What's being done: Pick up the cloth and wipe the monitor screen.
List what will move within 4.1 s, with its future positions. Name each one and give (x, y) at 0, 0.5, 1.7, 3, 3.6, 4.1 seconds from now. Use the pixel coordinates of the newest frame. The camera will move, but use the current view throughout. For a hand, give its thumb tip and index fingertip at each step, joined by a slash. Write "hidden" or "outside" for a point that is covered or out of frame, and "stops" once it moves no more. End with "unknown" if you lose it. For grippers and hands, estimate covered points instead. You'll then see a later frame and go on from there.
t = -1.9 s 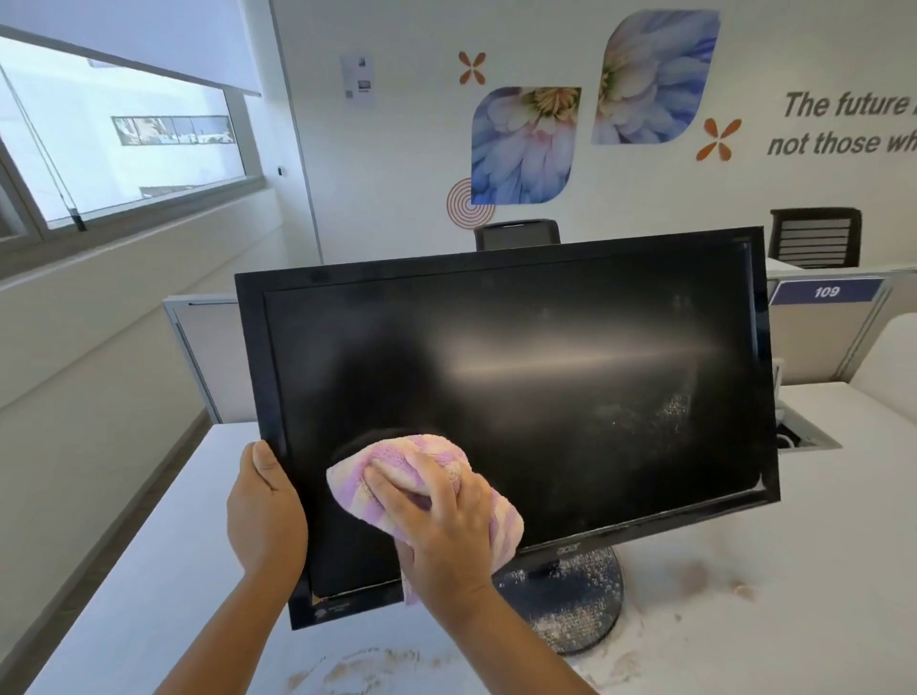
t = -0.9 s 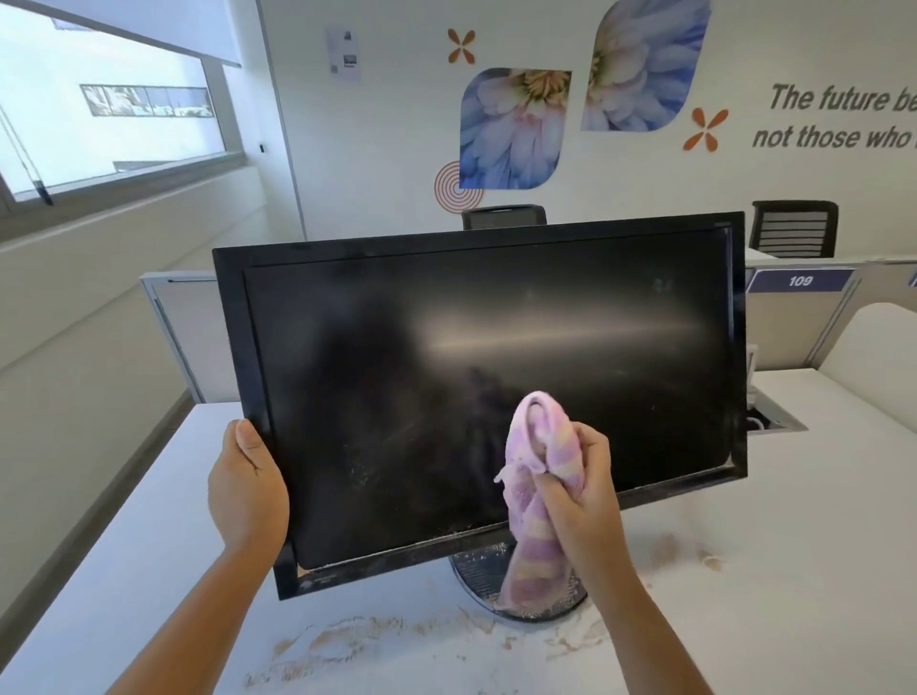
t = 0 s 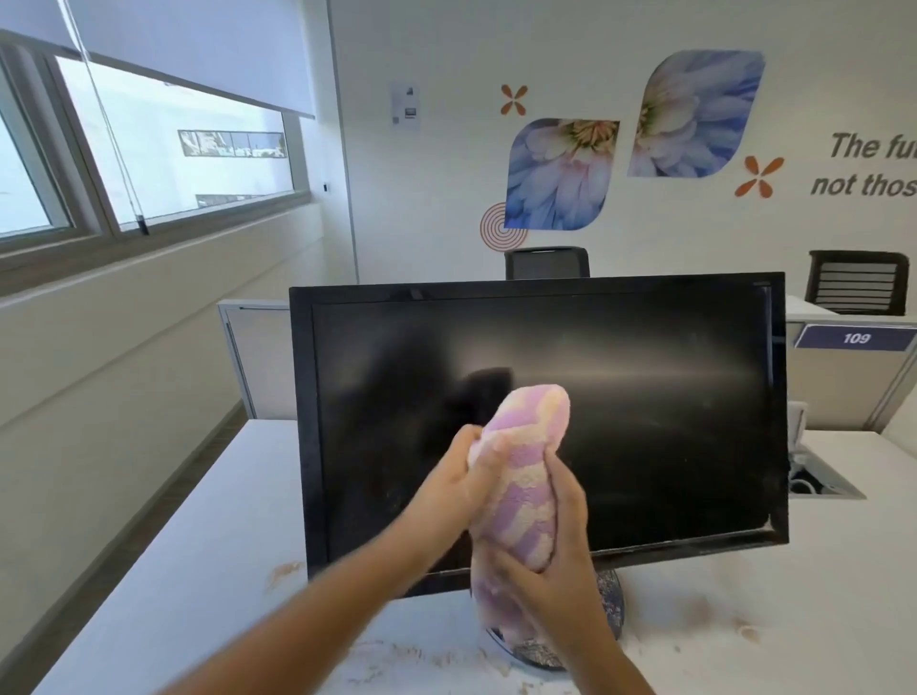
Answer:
purple and cream striped cloth: (519, 502) (647, 390) (610, 471) (787, 544) (694, 581) (881, 596)
left hand: (510, 437)/(510, 445) (392, 266)/(380, 291) (401, 268)/(393, 272) (399, 272)/(385, 284) (397, 272)/(383, 281) (396, 274)/(380, 278)
right hand: (464, 545)/(524, 459) (598, 377)/(650, 354) (595, 485)/(590, 458) (716, 544)/(705, 492) (657, 575)/(641, 544) (808, 543)/(796, 537)

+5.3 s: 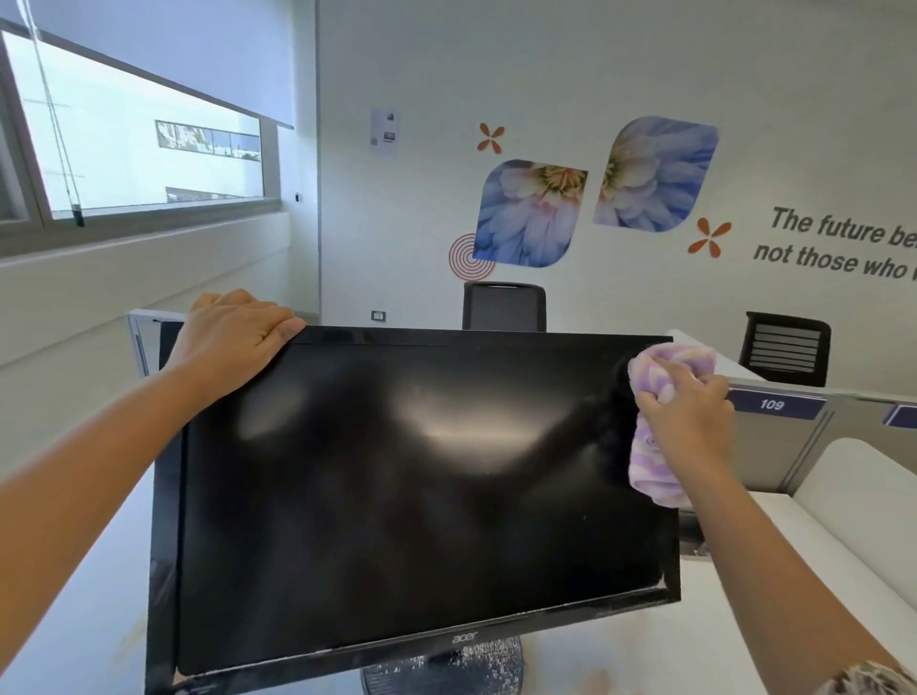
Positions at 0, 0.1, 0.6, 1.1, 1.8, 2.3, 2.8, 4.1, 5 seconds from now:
purple and cream striped cloth: (671, 418) (672, 439) (685, 616) outside (609, 678) (626, 687) outside outside outside
right hand: (642, 387)/(657, 368) (649, 397)/(665, 386) (651, 558)/(659, 547) (551, 618)/(559, 617) (545, 610)/(544, 612) (585, 623)/(601, 606) (449, 624)/(465, 631) outside/(211, 661) outside

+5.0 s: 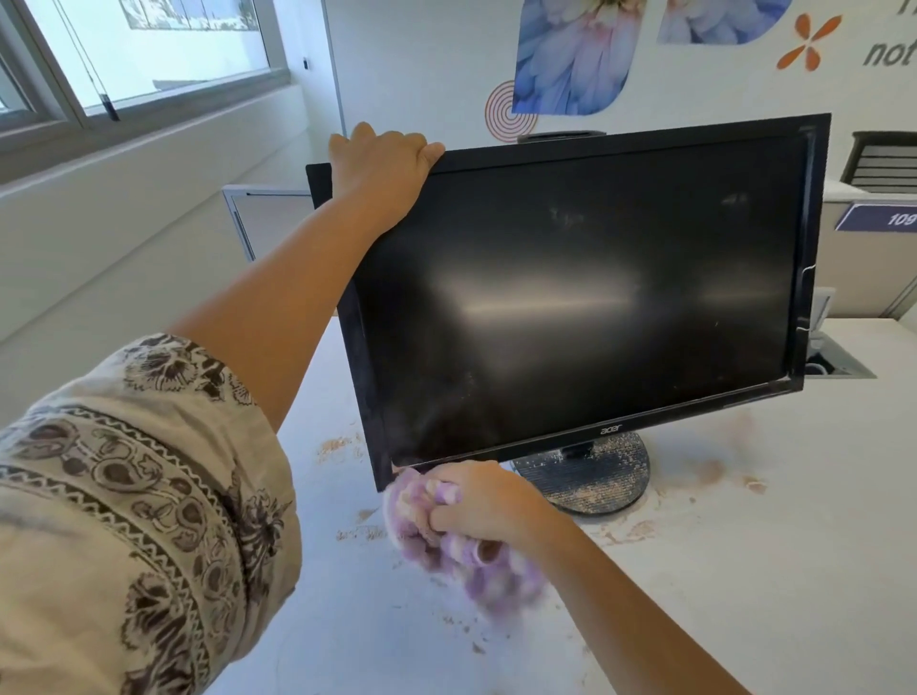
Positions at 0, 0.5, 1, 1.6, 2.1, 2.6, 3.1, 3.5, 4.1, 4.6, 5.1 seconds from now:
purple and cream striped cloth: (458, 545) (454, 513) (449, 480) (398, 546) (429, 544) (429, 526) (439, 539) (439, 541) (431, 537) (425, 541) (421, 549)
left hand: (430, 140)/(407, 160) (431, 142)/(408, 158) (436, 413)/(404, 373) (327, 547)/(340, 533) (386, 559)/(384, 537) (412, 498)/(404, 477) (421, 495)/(419, 479) (408, 503)/(375, 473) (404, 502)/(381, 469) (400, 499)/(381, 467) (401, 513)/(388, 485)
right hand: (433, 502)/(424, 485) (434, 496)/(424, 446) (446, 518)/(435, 453) (508, 469)/(473, 489) (430, 457)/(431, 440) (405, 459)/(398, 452) (414, 465)/(394, 455) (434, 455)/(427, 446) (414, 442)/(403, 443) (413, 442)/(403, 440) (409, 467)/(397, 457)

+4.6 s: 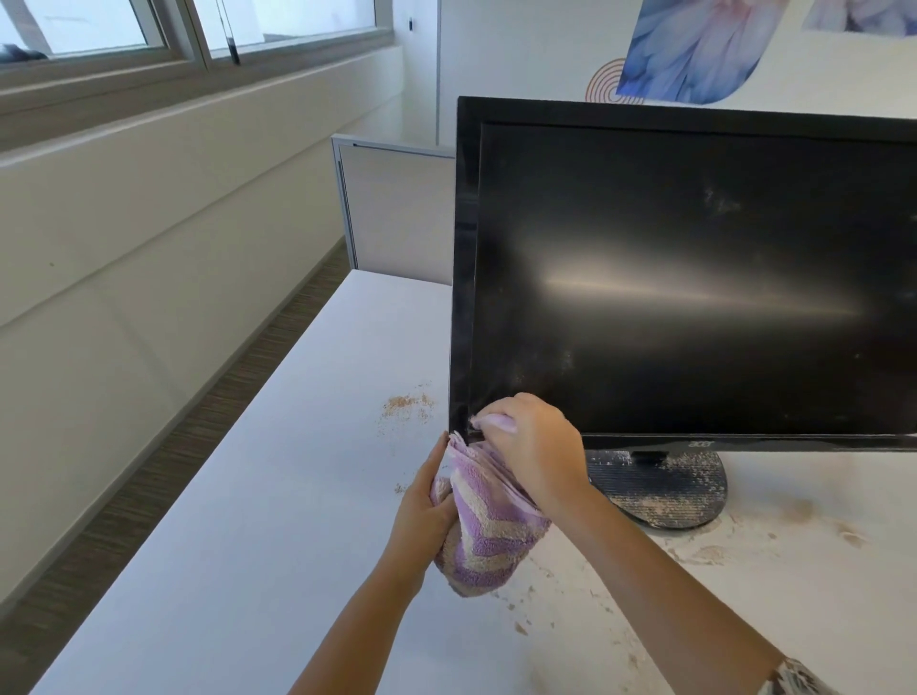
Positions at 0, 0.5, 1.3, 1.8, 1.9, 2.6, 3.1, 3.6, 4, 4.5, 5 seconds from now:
purple and cream striped cloth: (487, 512) (480, 519) (477, 519) (523, 519) (517, 525) (560, 516) (653, 501) (638, 357) (628, 338) (557, 486) (581, 458)
left hand: (468, 466)/(451, 431) (466, 479)/(455, 450) (467, 469)/(452, 436) (492, 494)/(456, 469) (490, 497)/(452, 470) (500, 493)/(490, 478) (573, 426)/(581, 427) (445, 306)/(426, 288) (452, 259)/(471, 267) (454, 259)/(465, 262) (453, 266)/(458, 265)
right hand: (491, 413)/(478, 409) (480, 437)/(469, 425) (471, 440)/(463, 423) (500, 418)/(485, 410) (489, 425)/(474, 421) (609, 412)/(626, 374) (620, 587)/(673, 441) (638, 336)/(682, 304) (596, 319)/(640, 276) (527, 461)/(508, 423) unknown

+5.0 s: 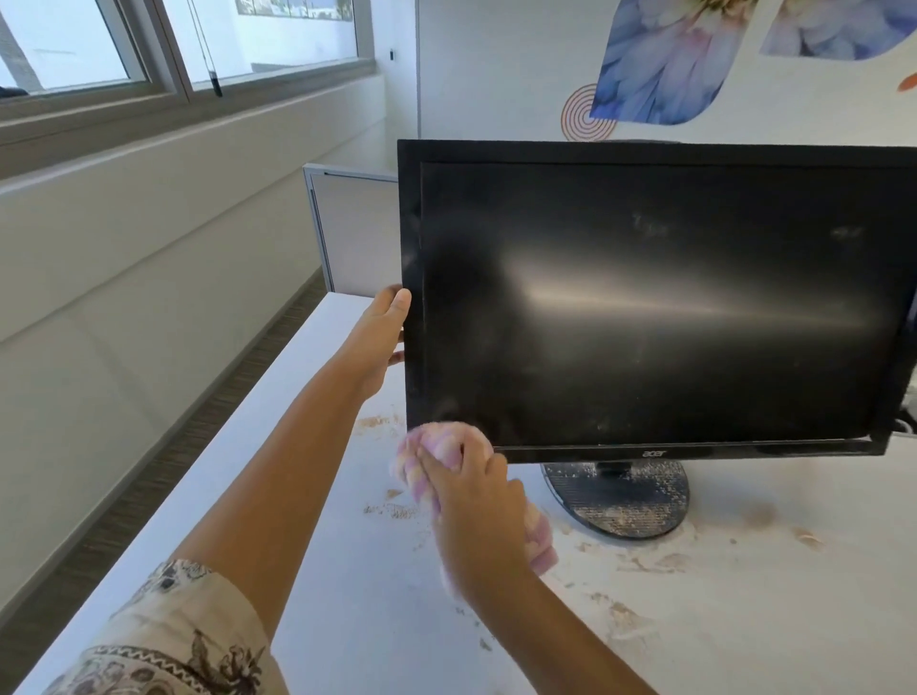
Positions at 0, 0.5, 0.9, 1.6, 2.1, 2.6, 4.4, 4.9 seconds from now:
purple and cream striped cloth: (533, 471) (557, 438) (633, 491) (485, 402) (640, 397) (552, 460) outside (900, 375)

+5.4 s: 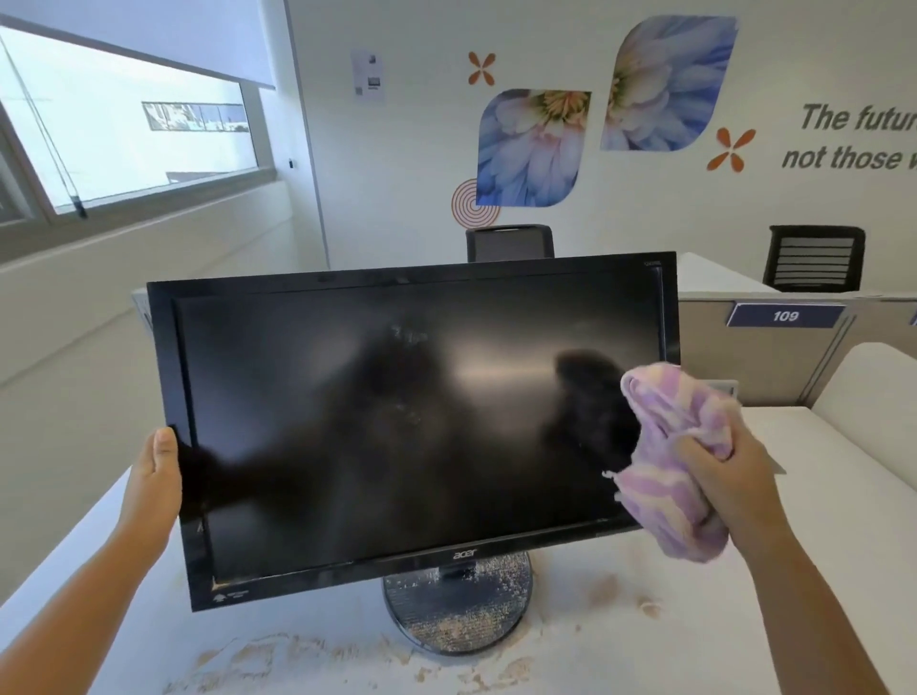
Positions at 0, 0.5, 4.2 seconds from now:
purple and cream striped cloth: (675, 459) (548, 343) (533, 530)
left hand: (158, 426)/(186, 446) (161, 435)/(185, 428) (175, 433)/(200, 430)
right hand: (669, 418)/(690, 407) (515, 322)/(557, 291) (465, 604)/(479, 544)

